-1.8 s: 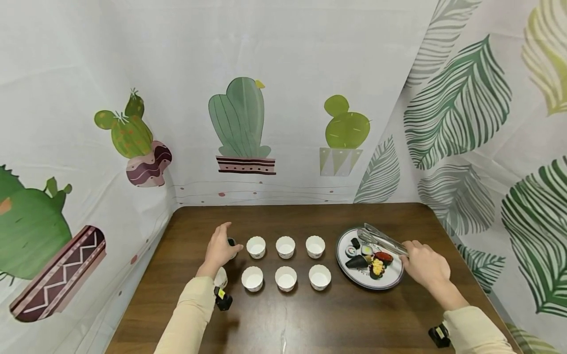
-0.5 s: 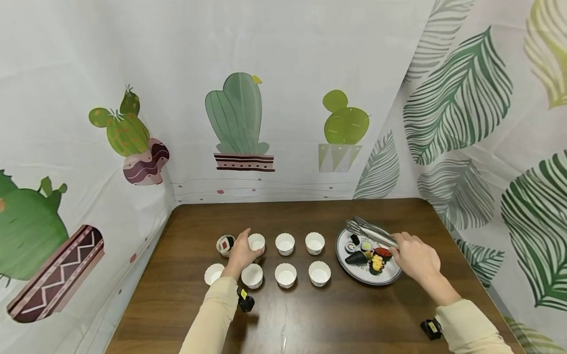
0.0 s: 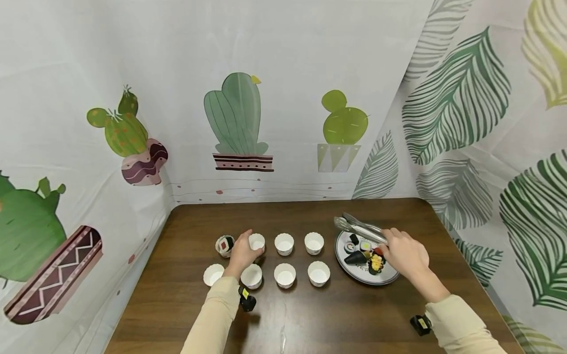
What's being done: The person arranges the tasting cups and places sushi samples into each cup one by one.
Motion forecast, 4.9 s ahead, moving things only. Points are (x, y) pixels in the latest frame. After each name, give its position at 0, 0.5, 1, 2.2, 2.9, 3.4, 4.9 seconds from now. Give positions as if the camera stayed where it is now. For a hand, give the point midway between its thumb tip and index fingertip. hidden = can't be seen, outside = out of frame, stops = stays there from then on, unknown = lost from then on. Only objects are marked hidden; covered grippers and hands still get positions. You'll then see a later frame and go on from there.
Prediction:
metal tongs: (363, 229) (349, 224) (333, 222) (290, 231) (276, 238) (274, 239) (283, 239)
white swirl sushi roll: (340, 222) (327, 217) (310, 216) (269, 228) (256, 236) (255, 240) (255, 244)
right hand: (385, 239) (370, 233) (353, 231) (309, 236) (297, 243) (295, 244) (303, 243)

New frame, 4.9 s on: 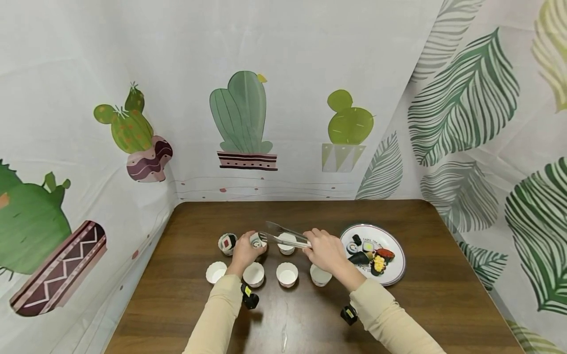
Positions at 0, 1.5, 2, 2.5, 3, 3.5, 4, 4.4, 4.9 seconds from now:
metal tongs: (286, 238) (337, 237) (358, 237) (371, 239) (375, 240) (379, 241) stops
right hand: (306, 242) (357, 244) (379, 248) (393, 248) (398, 250) (400, 252) (402, 256) stops

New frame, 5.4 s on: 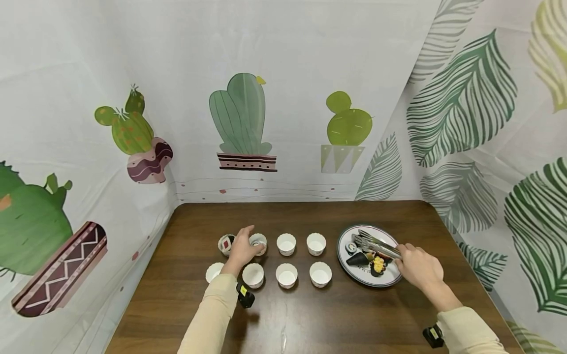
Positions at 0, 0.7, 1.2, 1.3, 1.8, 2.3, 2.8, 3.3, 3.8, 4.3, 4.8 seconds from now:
metal tongs: (378, 245) (379, 243) (378, 242) (378, 242) (377, 241) (374, 238) (367, 237) (357, 232) (345, 230) (332, 231) (321, 234)
small dark seaweed sushi roll: (359, 240) (359, 238) (358, 236) (358, 236) (357, 235) (354, 232) (347, 230) (337, 226) (325, 224) (313, 225) (302, 230)
left hand: (260, 235) (274, 231) (285, 235) (286, 235) (288, 240) stops
right hand: (402, 257) (403, 254) (402, 253) (401, 253) (400, 252) (397, 250) (391, 247) (380, 242) (368, 238) (354, 238) (343, 241)

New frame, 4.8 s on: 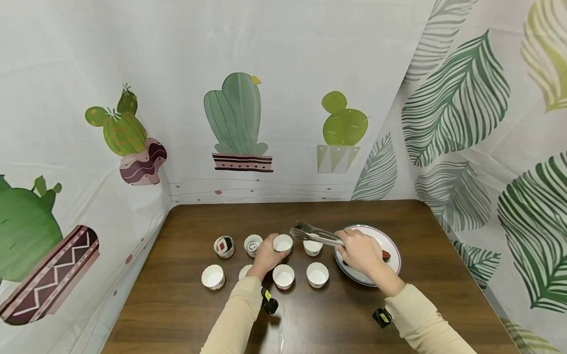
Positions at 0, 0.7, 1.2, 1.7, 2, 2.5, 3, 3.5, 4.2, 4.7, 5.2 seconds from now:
metal tongs: (318, 235) (309, 240) (304, 242) (304, 241) (305, 241) (309, 241) (321, 238) (334, 233) (352, 233) (362, 239) (366, 243)
small dark seaweed sushi roll: (299, 231) (288, 237) (283, 241) (283, 246) stops
right hand: (340, 241) (329, 246) (325, 247) (326, 247) (327, 247) (330, 247) (341, 244) (355, 239) (375, 242) (385, 246) (390, 250)

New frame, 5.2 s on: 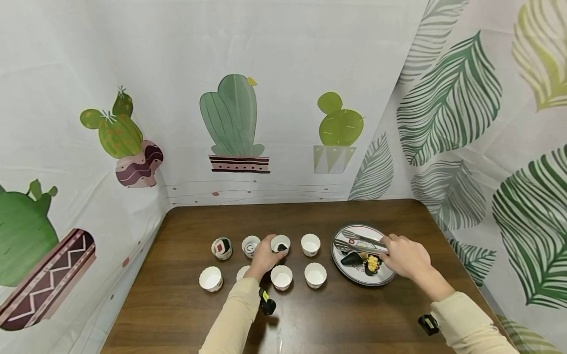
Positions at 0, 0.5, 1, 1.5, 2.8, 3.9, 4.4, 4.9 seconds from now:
white swirl sushi roll: (345, 249) (345, 249) (344, 245) (344, 244) (345, 241) (343, 239) (340, 238) (335, 235)
left hand: (282, 244) (282, 245) (282, 244) (282, 245) (292, 233) (312, 240) stops

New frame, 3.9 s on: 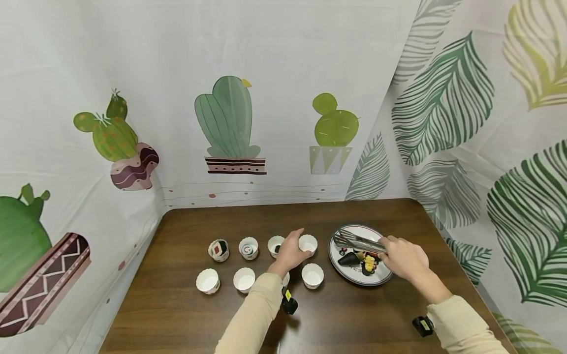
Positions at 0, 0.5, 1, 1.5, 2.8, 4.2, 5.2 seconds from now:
metal tongs: (361, 242) (357, 241) (352, 239) (347, 238) (331, 241) (342, 237) (362, 237)
white swirl sushi roll: (340, 239) (337, 238) (332, 236) (325, 234) (310, 240) (308, 248) (308, 248)
right hand: (384, 248) (380, 248) (375, 246) (368, 245) (353, 249) (363, 246) (386, 245)

